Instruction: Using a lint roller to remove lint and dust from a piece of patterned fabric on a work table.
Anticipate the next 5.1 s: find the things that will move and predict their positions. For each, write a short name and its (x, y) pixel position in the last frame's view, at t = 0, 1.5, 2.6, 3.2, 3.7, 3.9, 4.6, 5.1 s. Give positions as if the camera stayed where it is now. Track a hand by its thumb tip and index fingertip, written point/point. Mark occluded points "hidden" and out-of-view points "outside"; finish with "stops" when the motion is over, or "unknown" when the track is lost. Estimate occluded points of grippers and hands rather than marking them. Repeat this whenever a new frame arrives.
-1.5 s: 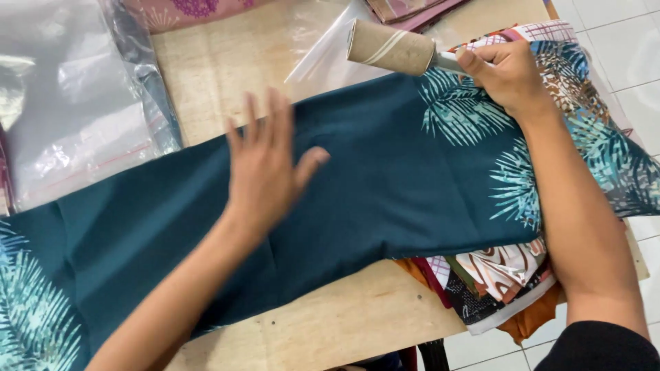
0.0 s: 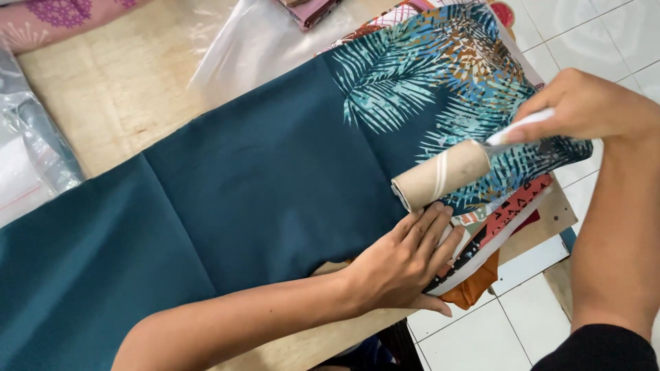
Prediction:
lint roller with white handle: (464, 165) hidden (436, 106) (506, 142) (434, 37) (432, 20) (395, 3) (373, 12)
left hand: (454, 318)/(458, 227) (456, 319)/(461, 225) (514, 281)/(517, 208) (501, 271)/(506, 201) (497, 298)/(495, 209) (496, 295)/(492, 210) stops

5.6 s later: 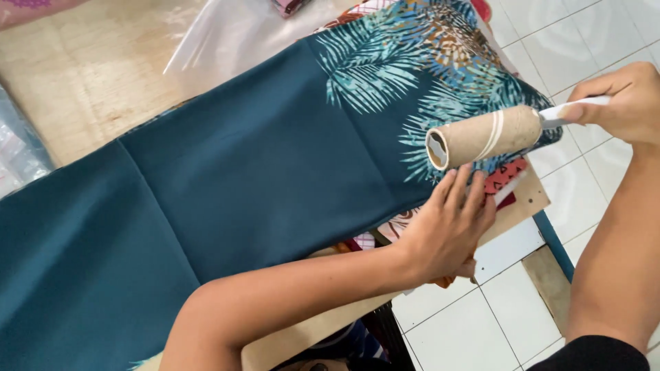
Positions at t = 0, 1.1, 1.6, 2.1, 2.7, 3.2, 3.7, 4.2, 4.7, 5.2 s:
lint roller with white handle: (507, 130) outside (430, 62) (473, 10) (451, 6) (508, 126) (464, 14) (484, 85) (490, 11) (545, 137)
left hand: (475, 266)/(494, 196) (518, 247)/(520, 175) (517, 248)/(520, 175) (518, 248)/(522, 176) (517, 251)/(521, 176) (512, 248)/(519, 176) (514, 254)/(519, 178) (513, 254)/(520, 178) (513, 252)/(519, 178) (487, 255)/(477, 204)
right hand: (554, 107)/(572, 120) outside/(520, 1) (461, 52)/(510, 60) (518, 10)/(547, 43) (484, 8)/(524, 36) (544, 102)/(556, 105) (497, 22)/(528, 53) (520, 74)/(522, 88) (525, 16)/(536, 58) (587, 147)/(582, 168)

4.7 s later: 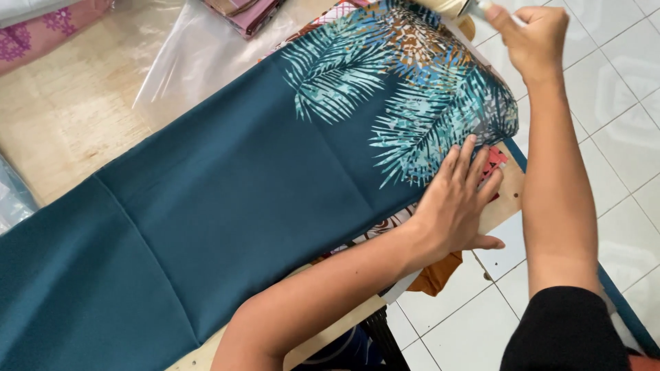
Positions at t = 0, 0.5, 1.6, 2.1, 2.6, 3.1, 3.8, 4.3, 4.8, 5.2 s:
lint roller with white handle: (454, 4) (523, 123) (461, 58) (496, 134) (541, 49) (483, 68) (453, 57) (503, 33) (444, 27) (527, 37)
left hand: (504, 246)/(502, 169) (465, 253)/(449, 201) (430, 280)/(412, 192) stops
right hand: (489, 5)/(507, 45) (566, 130)/(566, 151) (496, 86)/(522, 126) (532, 132)/(565, 161) (571, 77)/(576, 129) (517, 86)/(554, 131) (487, 79)/(508, 130) (532, 52)/(536, 108) (472, 40)/(488, 96) (556, 69)/(558, 130)

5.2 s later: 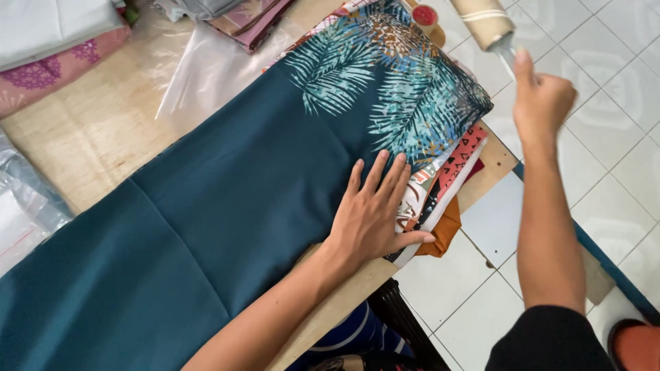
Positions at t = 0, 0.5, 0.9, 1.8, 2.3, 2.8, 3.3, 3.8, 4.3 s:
lint roller with white handle: (491, 29) (471, 106) (519, 105) (434, 175) (499, 113) (474, 118) (492, 88) (294, 185) (269, 283)
left hand: (436, 239)/(409, 165) (435, 239)/(409, 167) (433, 241)/(408, 167) (378, 201)/(367, 141) (381, 204)/(367, 141) (378, 206)/(364, 142) (377, 208)/(360, 143) (176, 326)/(139, 281) (183, 366)/(135, 312)
right hand: (519, 53)/(529, 104) (501, 130)/(529, 171) (549, 134)/(564, 186) (477, 200)/(511, 237) (529, 136)/(550, 184) (518, 149)/(528, 193) (520, 114)/(547, 167) (342, 199)/(389, 216) (308, 275)/(335, 263)

